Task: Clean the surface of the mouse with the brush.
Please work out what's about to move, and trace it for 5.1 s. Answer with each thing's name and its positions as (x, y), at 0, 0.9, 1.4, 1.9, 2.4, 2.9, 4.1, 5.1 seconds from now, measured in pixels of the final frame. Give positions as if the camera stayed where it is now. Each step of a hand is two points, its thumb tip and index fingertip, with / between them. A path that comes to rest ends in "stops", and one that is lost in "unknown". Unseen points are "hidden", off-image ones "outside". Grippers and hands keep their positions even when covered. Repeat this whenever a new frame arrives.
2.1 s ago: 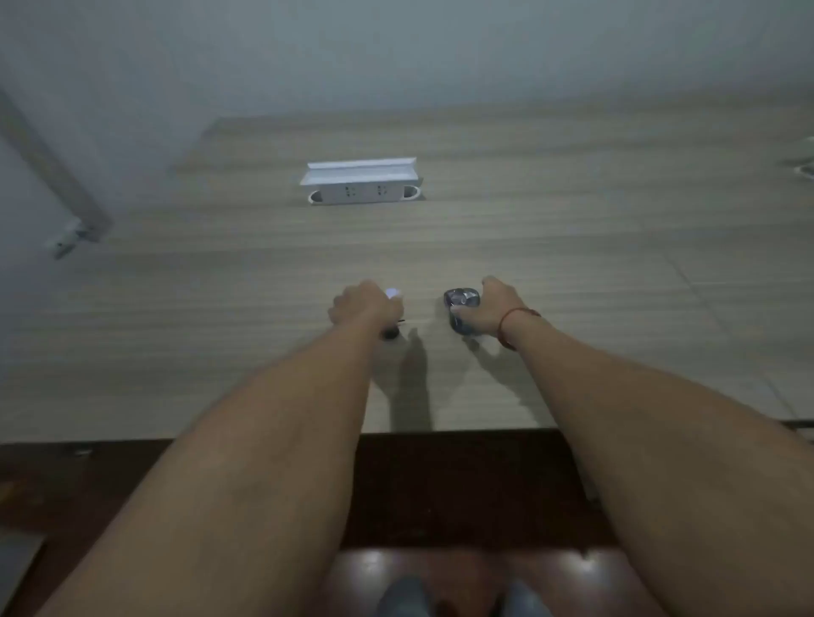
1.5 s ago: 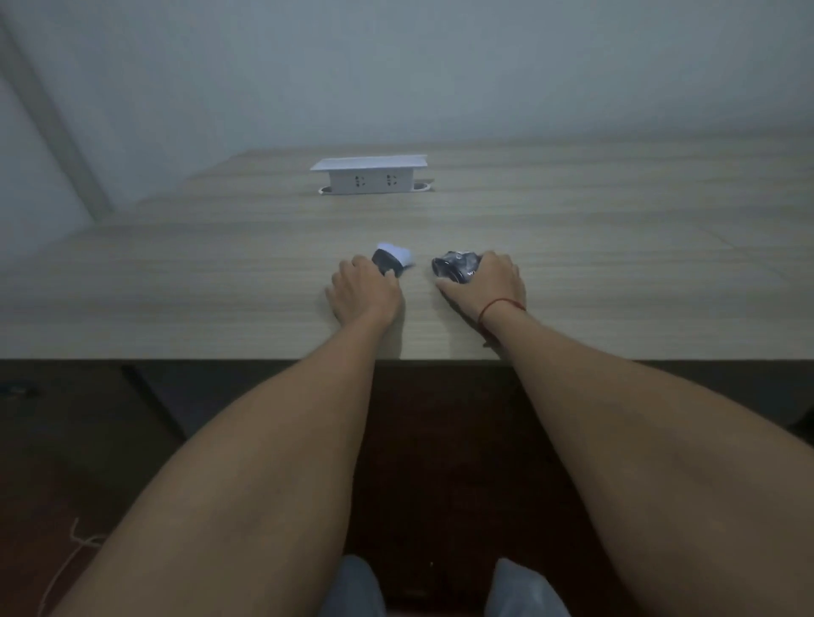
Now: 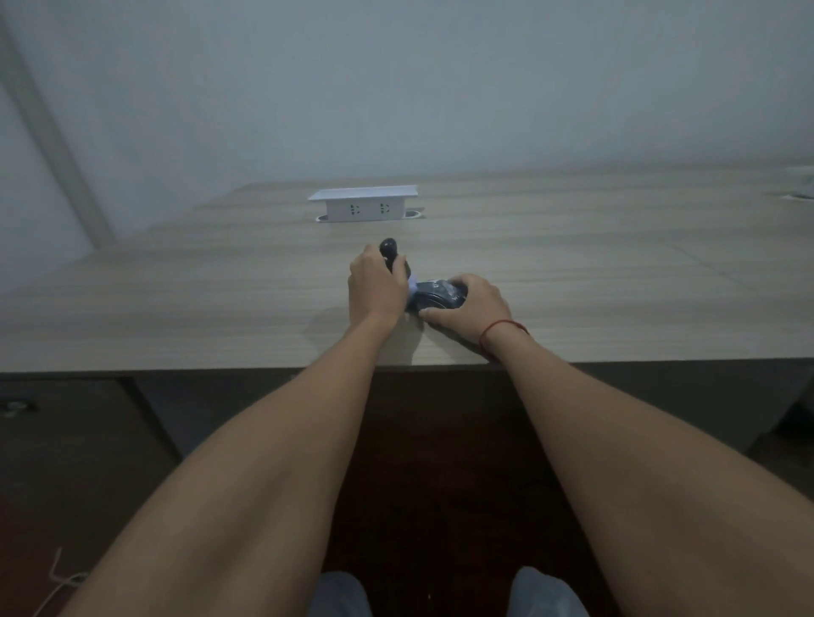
black-handled brush with white bristles: (398, 267) (395, 276) (428, 263) (390, 277) (394, 271) (395, 266) (403, 290) (414, 302)
left hand: (398, 249)/(386, 254) (397, 263)/(384, 263) (429, 246)/(419, 248) (389, 265)/(379, 266) (393, 256)/(382, 258) (393, 256)/(378, 255) (399, 281)/(389, 284) (411, 294)/(404, 295)
right hand: (418, 314)/(441, 288) (415, 312)/(434, 295) (414, 311)/(434, 303) (421, 317)/(443, 288) (413, 311)/(441, 288) (416, 308)/(443, 285) (431, 279)/(450, 294) (435, 279)/(453, 293)

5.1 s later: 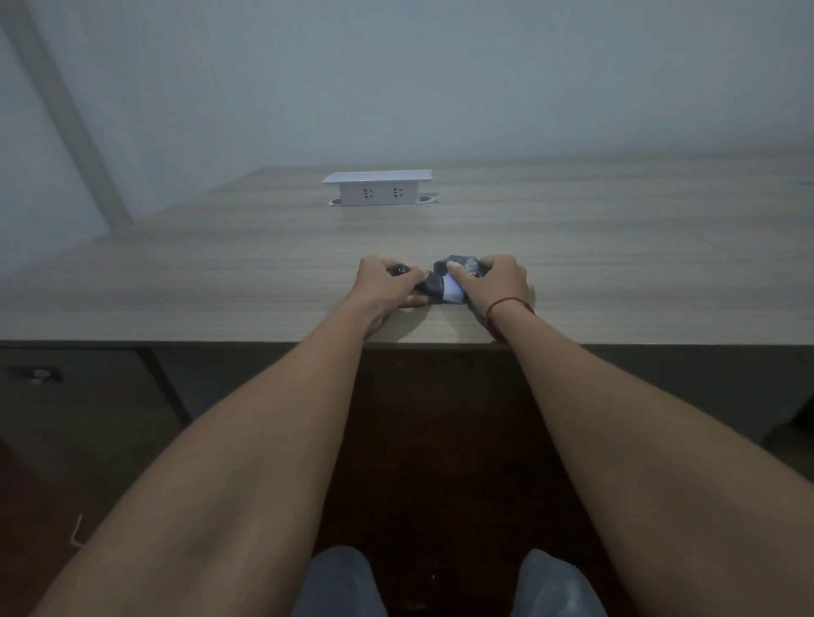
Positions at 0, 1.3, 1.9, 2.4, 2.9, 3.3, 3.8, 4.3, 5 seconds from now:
dark computer mouse: (463, 272) (445, 277) (439, 280) (452, 273) stops
black-handled brush with white bristles: (427, 282) (393, 256) (395, 256) (408, 253) (414, 245) (407, 256) (412, 252) stops
left hand: (424, 274)/(418, 275) (391, 240)/(383, 240) (387, 244)/(381, 239) (407, 233)/(401, 231) (408, 224)/(398, 222) (406, 240)/(397, 236) (412, 236)/(402, 232) stops
right hand: (449, 259)/(466, 274) (437, 298)/(453, 265) (428, 297)/(451, 263) (421, 287)/(463, 253) (429, 293)/(463, 262) (432, 292)/(458, 255) (420, 288)/(456, 258) (427, 286)/(461, 270) (427, 288)/(467, 264)

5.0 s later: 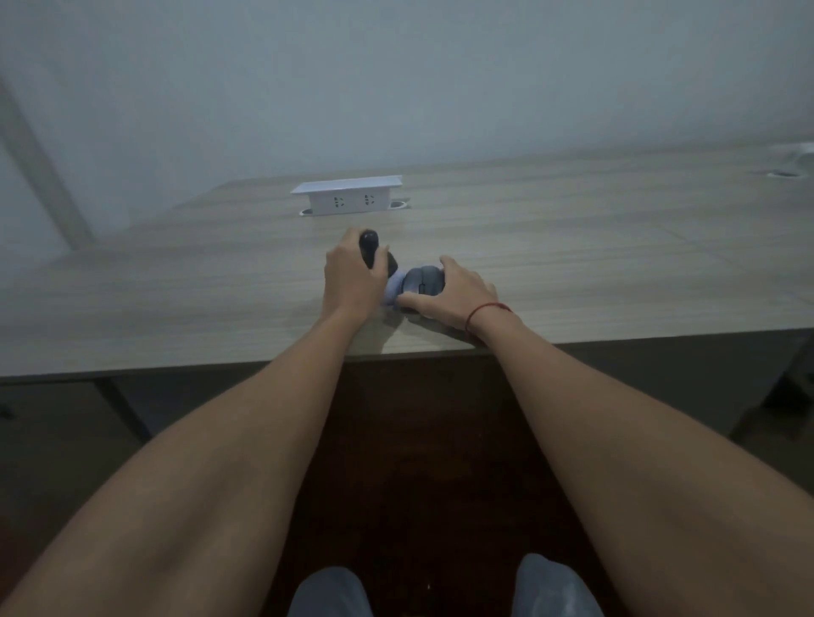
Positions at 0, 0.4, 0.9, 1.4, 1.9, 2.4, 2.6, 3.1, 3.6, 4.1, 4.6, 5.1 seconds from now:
black-handled brush with white bristles: (384, 261) (386, 268) (391, 258) (390, 245) (415, 235) (402, 253) (394, 249) (382, 270) (381, 270) (392, 283) (377, 262) (375, 260)
left hand: (382, 243)/(373, 239) (385, 251)/(374, 243) (390, 237)/(378, 232) (383, 225)/(372, 223) (413, 221)/(407, 202) (399, 235)/(393, 224) (392, 231)/(386, 222) (375, 251)/(361, 253) (372, 252)/(353, 255) (386, 261)/(368, 259) (369, 242)/(354, 245) (367, 238)/(355, 236)
right hand: (398, 296)/(438, 269) (390, 298)/(432, 282) (389, 297)/(426, 283) (402, 301)/(431, 280) (400, 303)/(431, 287) (406, 303)/(428, 287) (408, 302)/(428, 285) (425, 271)/(432, 289) (421, 273)/(429, 286) (428, 267)/(439, 279) (426, 274)/(433, 276) (416, 305)/(432, 274)

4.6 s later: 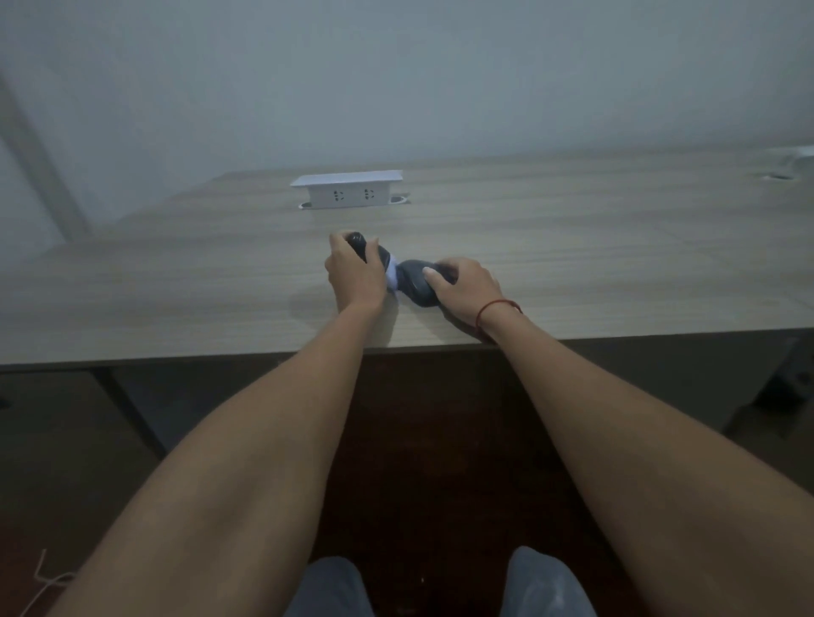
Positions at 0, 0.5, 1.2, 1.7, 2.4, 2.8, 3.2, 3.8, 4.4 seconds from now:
black-handled brush with white bristles: (378, 256) (376, 253) (393, 267) (398, 257) (420, 234) (416, 241) (404, 245) (391, 258) (386, 253)
left hand: (370, 235)/(355, 238) (368, 231)/(356, 228) (394, 242)/(385, 240) (402, 239)/(391, 234) (423, 213)/(411, 209) (418, 219)/(408, 215) (409, 223)/(402, 232) (396, 238)/(385, 234) (375, 230)/(364, 233)
right hand: (426, 268)/(433, 270) (415, 299)/(432, 268) (457, 287)/(439, 258) (403, 288)/(440, 256) (404, 290)/(428, 282) (403, 292)/(430, 280) (399, 293)/(430, 282) (415, 285)/(432, 263) (428, 265)/(432, 261)

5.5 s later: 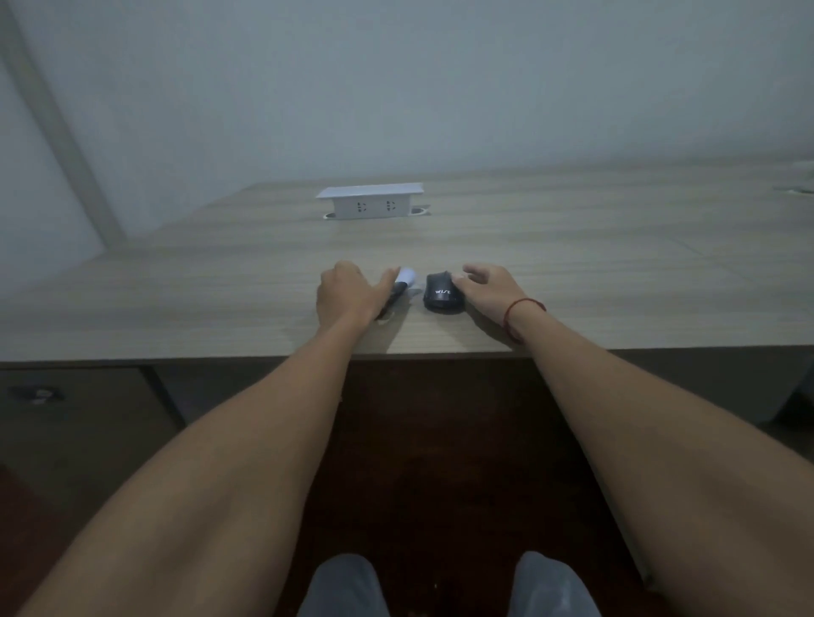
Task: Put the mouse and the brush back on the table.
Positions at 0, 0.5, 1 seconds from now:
dark computer mouse: (443, 293) (451, 281) (457, 257)
black-handled brush with white bristles: (396, 293) (396, 284) (404, 260)
left hand: (395, 264)/(366, 290) (394, 284)/(391, 289) (399, 262)/(403, 267)
right hand: (450, 278)/(462, 271) (438, 286)/(448, 274) (445, 258)/(456, 253)

